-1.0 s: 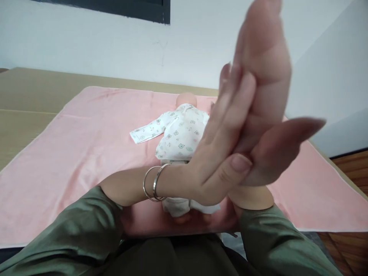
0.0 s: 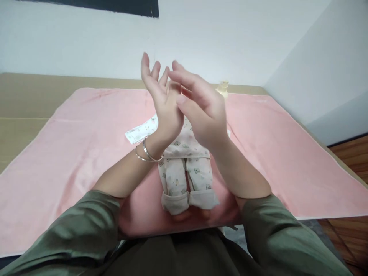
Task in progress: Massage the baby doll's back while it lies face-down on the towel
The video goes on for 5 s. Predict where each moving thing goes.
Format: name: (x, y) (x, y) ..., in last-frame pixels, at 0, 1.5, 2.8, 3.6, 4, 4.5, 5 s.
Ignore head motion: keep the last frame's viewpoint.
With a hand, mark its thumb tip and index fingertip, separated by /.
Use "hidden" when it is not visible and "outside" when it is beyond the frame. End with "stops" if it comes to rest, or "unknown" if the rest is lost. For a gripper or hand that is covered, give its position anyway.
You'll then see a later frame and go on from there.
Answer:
left hand: (171, 76)/(151, 53) (172, 112)/(176, 108) (172, 113)/(177, 107) (172, 114)/(176, 108) (172, 114)/(176, 108) (183, 119)/(181, 109) (181, 118)/(181, 110)
right hand: (177, 91)/(162, 71) (180, 115)/(176, 105) (183, 111)/(182, 101) (178, 122)/(174, 111) (178, 121)/(182, 108) (184, 110)/(189, 102) (183, 110)/(184, 104)

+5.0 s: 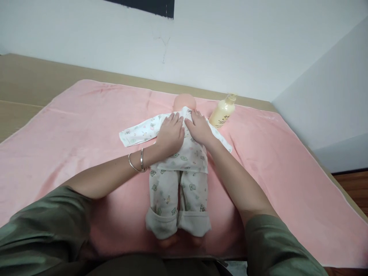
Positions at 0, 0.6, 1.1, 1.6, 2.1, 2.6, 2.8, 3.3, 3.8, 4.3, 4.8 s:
left hand: (182, 126)/(183, 117) (181, 126)/(180, 116) (175, 118)/(177, 111) (174, 120)/(176, 111) (180, 124)/(181, 114) (182, 127)/(184, 118) (178, 119)/(180, 117) (178, 119)/(180, 112) (179, 119)/(179, 112) (179, 119)/(178, 113) (178, 119)/(179, 120)
right hand: (185, 118)/(188, 111) (187, 119)/(185, 112) (178, 130)/(178, 116) (178, 130)/(181, 116) (185, 122)/(190, 112) (188, 117)/(190, 112) (181, 127)/(185, 116) (184, 120)/(188, 111) (185, 120)/(188, 111) (184, 120)/(187, 111) (185, 125)/(183, 124)

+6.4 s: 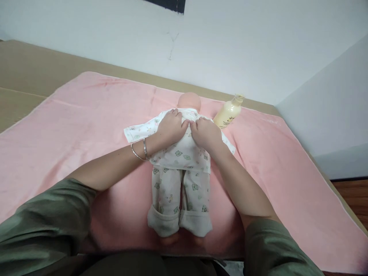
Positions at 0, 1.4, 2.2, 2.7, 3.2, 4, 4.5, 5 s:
left hand: (186, 118)/(183, 120) (184, 115)/(181, 118) (183, 116)/(184, 120) (184, 118)/(185, 116) (182, 119)/(184, 115) (187, 129)/(187, 120) (182, 118)/(181, 122) (184, 117)/(178, 123)
right hand: (192, 119)/(194, 128) (190, 125)/(188, 129) (189, 124)/(186, 125) (185, 121)/(189, 114) (188, 120)/(191, 113) (194, 116)/(196, 114) (192, 120)/(194, 127) (190, 123)/(192, 129)

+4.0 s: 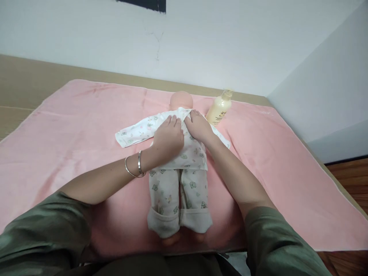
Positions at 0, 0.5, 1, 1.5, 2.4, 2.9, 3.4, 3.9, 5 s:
left hand: (180, 128)/(179, 119) (173, 117)/(173, 121) (175, 117)/(171, 123) (181, 123)/(175, 126) (181, 124)/(180, 122) (176, 118)/(175, 113) stops
right hand: (186, 115)/(188, 113) (184, 119)/(187, 126) (183, 122)/(185, 128) (183, 116)/(186, 118) (184, 119)/(183, 122) (182, 117)/(182, 113) (182, 118)/(183, 112) stops

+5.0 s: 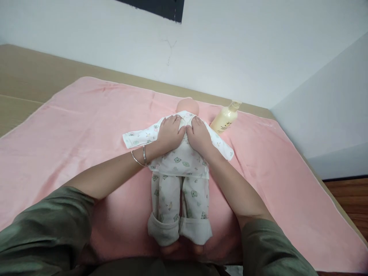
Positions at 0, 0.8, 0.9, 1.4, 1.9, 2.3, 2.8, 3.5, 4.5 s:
left hand: (183, 125)/(183, 119) (182, 125)/(182, 118) (182, 126)/(181, 118) (182, 126)/(181, 118) (182, 126)/(181, 118) (182, 126)/(181, 118) (184, 132)/(186, 123) (185, 134)/(185, 123) (180, 126)/(183, 117)
right hand: (189, 126)/(190, 118) (188, 126)/(191, 117) (188, 126)/(191, 117) (188, 126)/(190, 117) (188, 126)/(190, 118) (188, 126)/(191, 117) (190, 126)/(191, 120) (187, 125)/(195, 117) (184, 132)/(183, 122)

